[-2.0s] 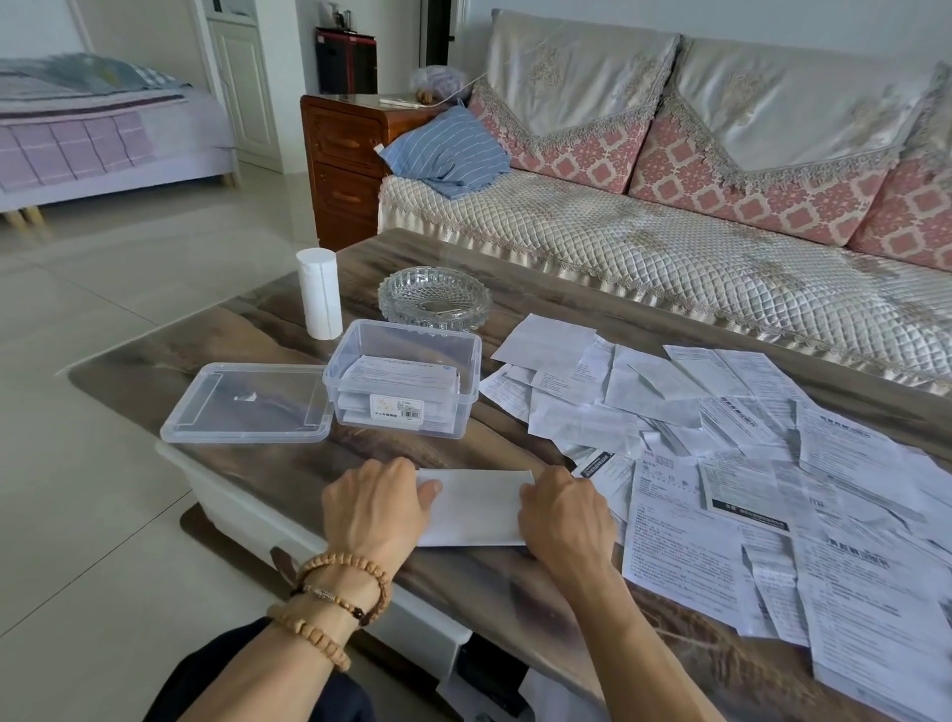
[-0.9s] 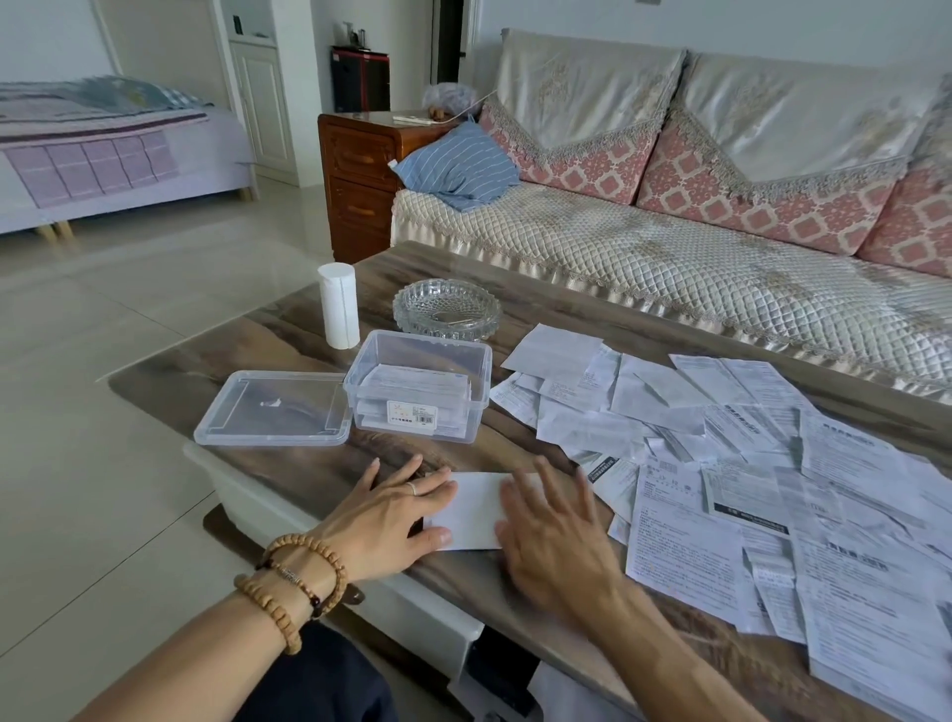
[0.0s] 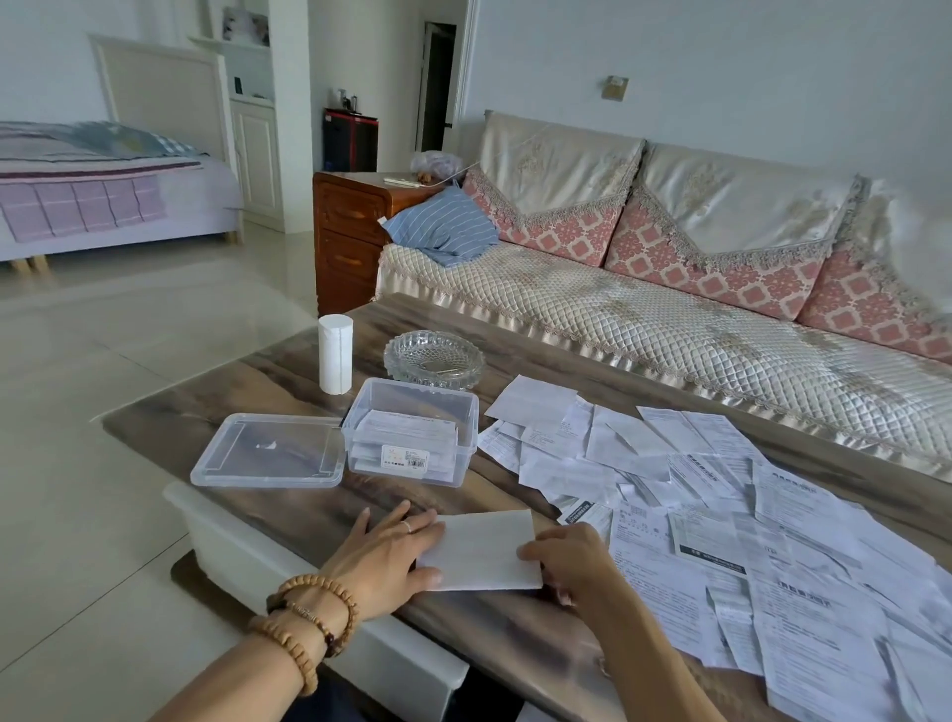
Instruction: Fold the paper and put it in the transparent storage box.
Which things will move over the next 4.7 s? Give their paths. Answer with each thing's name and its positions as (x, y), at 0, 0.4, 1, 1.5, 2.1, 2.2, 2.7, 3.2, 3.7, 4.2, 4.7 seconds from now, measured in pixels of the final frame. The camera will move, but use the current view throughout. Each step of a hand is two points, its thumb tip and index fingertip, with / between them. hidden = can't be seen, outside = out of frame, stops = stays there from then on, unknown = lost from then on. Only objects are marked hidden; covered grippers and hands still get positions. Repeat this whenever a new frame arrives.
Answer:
folded white paper: (476, 551) (470, 539) (517, 435) (408, 438) (414, 424) stops
stack of printed leaflets: (662, 578) (662, 578) (662, 578) (662, 578) (662, 578) (662, 578) (697, 587) (731, 598) (666, 586) (645, 628) (586, 585)
left hand: (441, 564)/(447, 516) (484, 502)/(461, 477) (458, 460)/(430, 453) (396, 466)/(384, 425) (444, 454)/(425, 447) (494, 480)/(481, 480) (669, 551)/(643, 547) (659, 565)/(626, 504) (632, 575)/(639, 592) (626, 581)/(627, 569) (550, 555)/(526, 460)
right hand: (522, 558)/(529, 568) (516, 522)/(507, 524) (551, 439)/(545, 445) (436, 411)/(432, 387) (516, 464)/(511, 471) (555, 517)/(549, 515) (693, 613)/(735, 570) (834, 649)/(815, 661) (639, 623)/(642, 641) (645, 617)/(642, 596) (645, 542)/(684, 533)

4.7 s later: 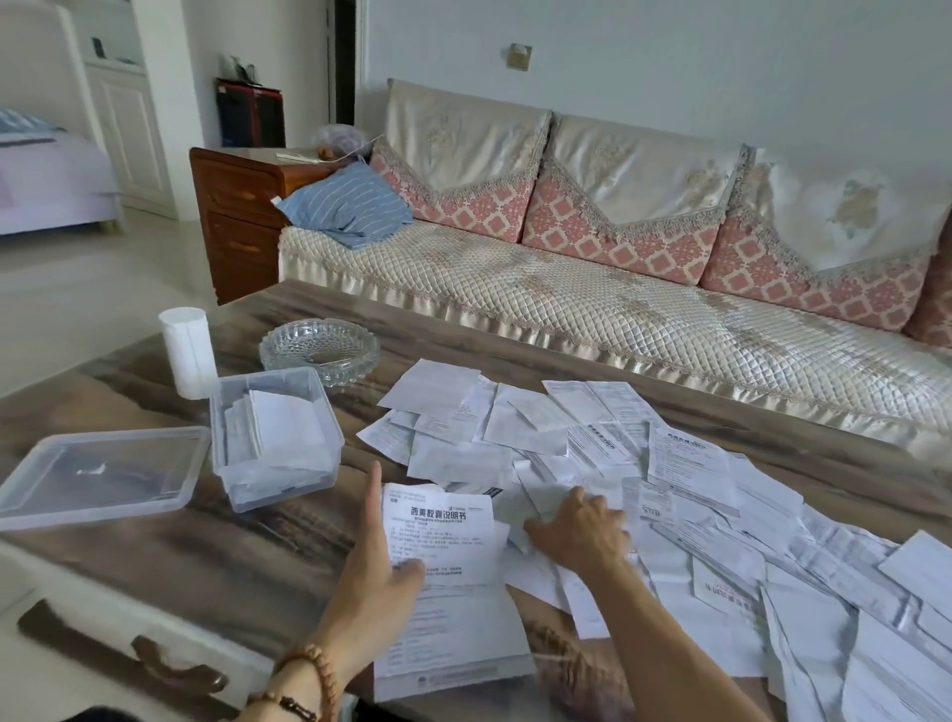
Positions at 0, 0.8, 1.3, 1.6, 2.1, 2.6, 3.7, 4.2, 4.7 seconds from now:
stack of printed leaflets: (446, 588) (456, 583) (458, 552) (441, 564) (453, 618) (440, 621) (416, 534) (407, 543) (450, 530)
left hand: (422, 556)/(387, 456) (472, 501)/(493, 538) (449, 546)/(445, 533) (426, 532)/(420, 524) (457, 552)/(459, 551) (462, 578)/(416, 470) (379, 538)/(377, 513) (390, 547)/(389, 514) (429, 530)/(427, 501)
right hand: (537, 523)/(578, 506) (529, 582)/(516, 586) (485, 617)/(577, 516) (580, 579)/(620, 624) (497, 552)/(529, 588) (454, 542)/(488, 492) (464, 546)/(473, 519) (457, 560)/(450, 540) (480, 548)/(487, 523)

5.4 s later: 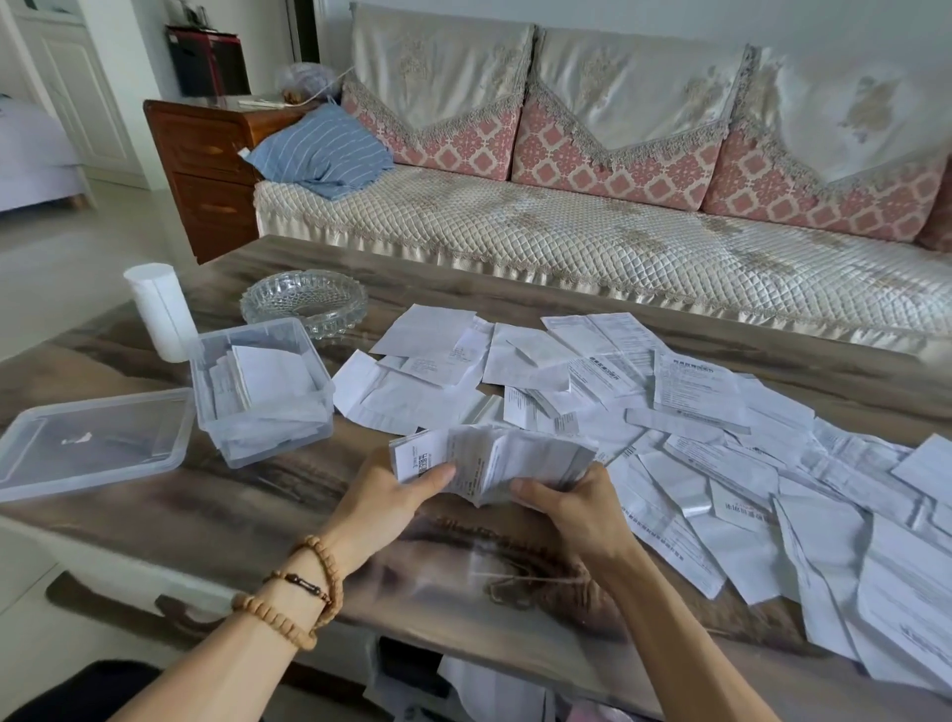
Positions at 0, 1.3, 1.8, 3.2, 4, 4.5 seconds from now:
stack of printed leaflets: (491, 463) (417, 516) (424, 522) (438, 516) (427, 523) (424, 525)
left hand: (452, 464)/(453, 449) (333, 596)/(366, 485) (409, 497)/(369, 543) (417, 520)/(433, 502) (379, 525)/(406, 470) (384, 514)/(397, 466)
right hand: (512, 487)/(514, 466) (478, 550)/(430, 524) (462, 497)/(494, 535) (476, 469)/(479, 466) (479, 521)/(486, 467) (474, 516)/(484, 470)

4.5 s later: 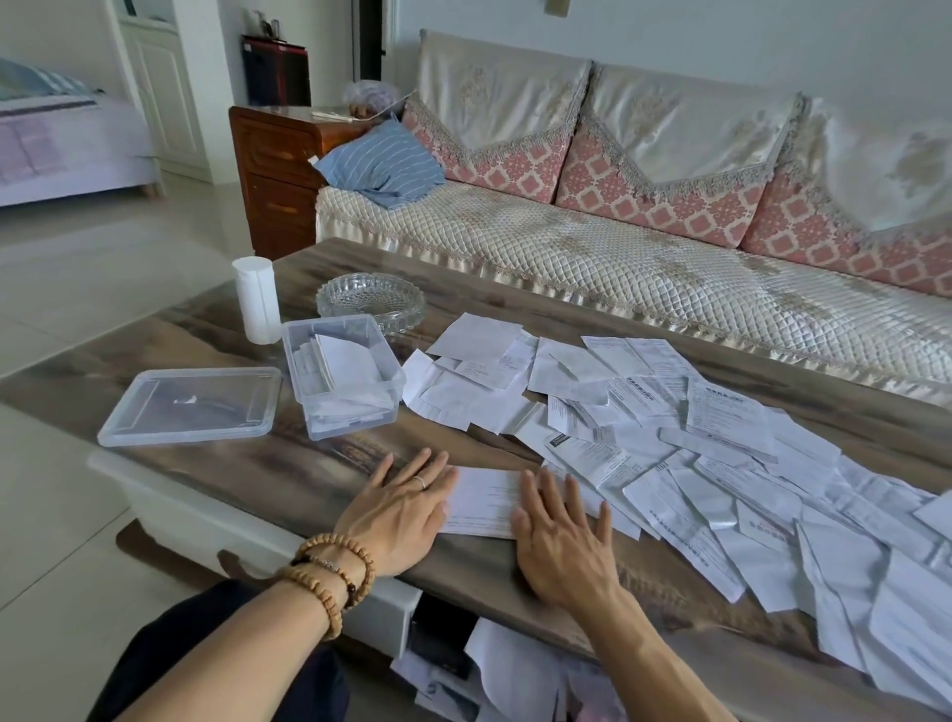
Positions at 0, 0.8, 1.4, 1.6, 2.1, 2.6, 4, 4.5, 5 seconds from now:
stack of printed leaflets: (483, 503) (486, 497) (412, 335) (365, 354) (368, 381) (373, 368) stops
bunch of leaflets with a black stripe: hidden hidden hidden hidden hidden (622, 478) (683, 497) (695, 489) (629, 499)
left hand: (443, 493)/(454, 454) (449, 489)/(462, 462) (317, 401)/(327, 398) (316, 398)/(324, 402) (321, 398)/(327, 386) (573, 473)/(571, 454) (647, 466)/(594, 453) (622, 465)/(635, 474) (561, 518)/(551, 510)
right hand: (522, 504)/(530, 466) (508, 512)/(500, 502) (458, 322)/(459, 318) (385, 309)/(381, 315) (384, 346)/(379, 321) (623, 533)/(667, 473) (663, 515)/(704, 513) (743, 556)/(731, 545) (566, 631)/(564, 554)

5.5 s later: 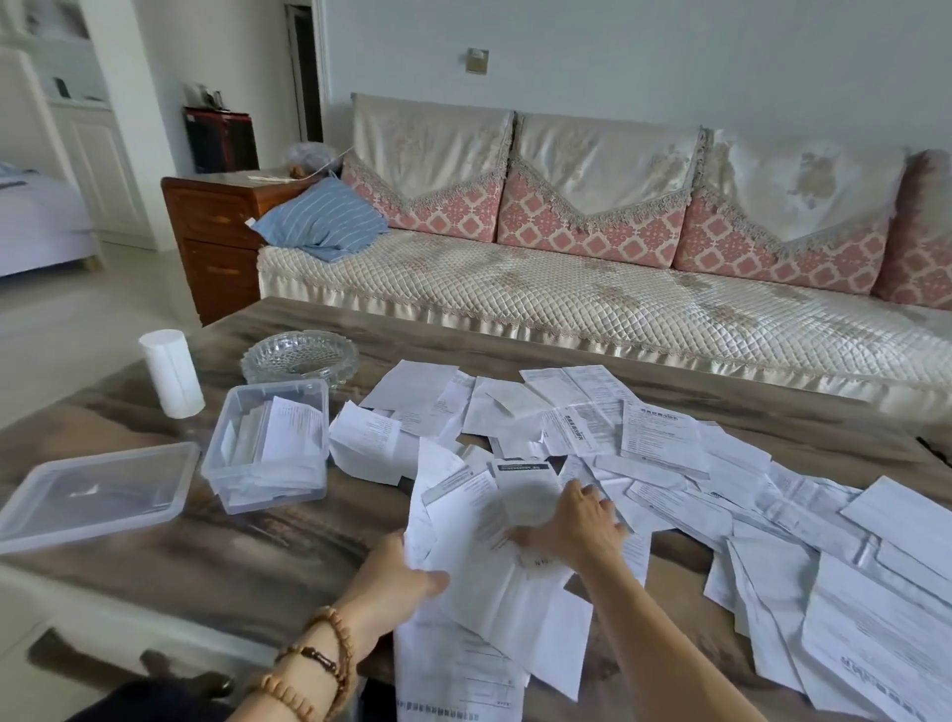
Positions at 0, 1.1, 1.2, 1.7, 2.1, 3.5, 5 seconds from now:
bunch of leaflets with a black stripe: (513, 551) (509, 518) (530, 487) (601, 457) (456, 539) (528, 504) (625, 549)
long printed paper sheet: (443, 595) (418, 556) (415, 557) (422, 548) (382, 539) (403, 569) (452, 582)
left hand: (442, 582)/(447, 557) (420, 540)/(414, 530) (417, 544)/(414, 534) (408, 546)/(407, 532) (402, 539)/(402, 538) (365, 473)/(365, 508) (547, 538)/(535, 511)
right hand: (506, 530)/(573, 488) (526, 513)/(525, 521) (561, 491)/(558, 504) (604, 496)/(603, 495) (464, 569)/(474, 550) (535, 528)/(527, 525) (648, 565)/(647, 553)

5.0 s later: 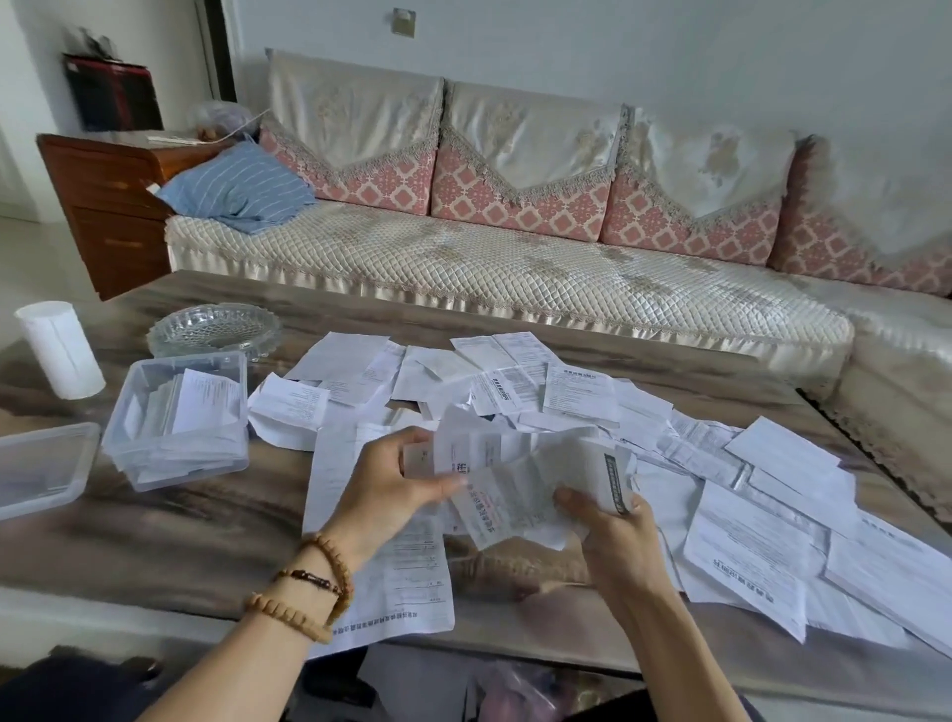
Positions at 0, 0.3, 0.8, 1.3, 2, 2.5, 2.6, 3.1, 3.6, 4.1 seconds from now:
bunch of leaflets with a black stripe: (533, 484) (532, 517) (541, 517) (549, 529) (543, 558) (561, 565) stops
long printed paper sheet: (375, 529) (375, 529) (375, 529) (375, 529) (375, 529) (364, 538) (358, 541) (341, 576) (365, 534) (365, 527)
left hand: (465, 482)/(454, 458) (482, 508)/(483, 495) (500, 524)/(498, 503) (524, 535)/(520, 506) (506, 560)/(485, 545) (381, 661)/(385, 557) (343, 655)/(377, 572) (323, 578)/(284, 615) (334, 502)/(317, 503) (324, 481)/(285, 442)
right hand: (557, 499)/(556, 490) (573, 534)/(582, 504) (564, 541)/(567, 522) (567, 539)/(572, 510) (591, 574)/(602, 560) (384, 639)/(393, 562) (368, 649)/(378, 561) (423, 591)/(441, 598) (432, 491)/(435, 502) (426, 471)/(438, 482)

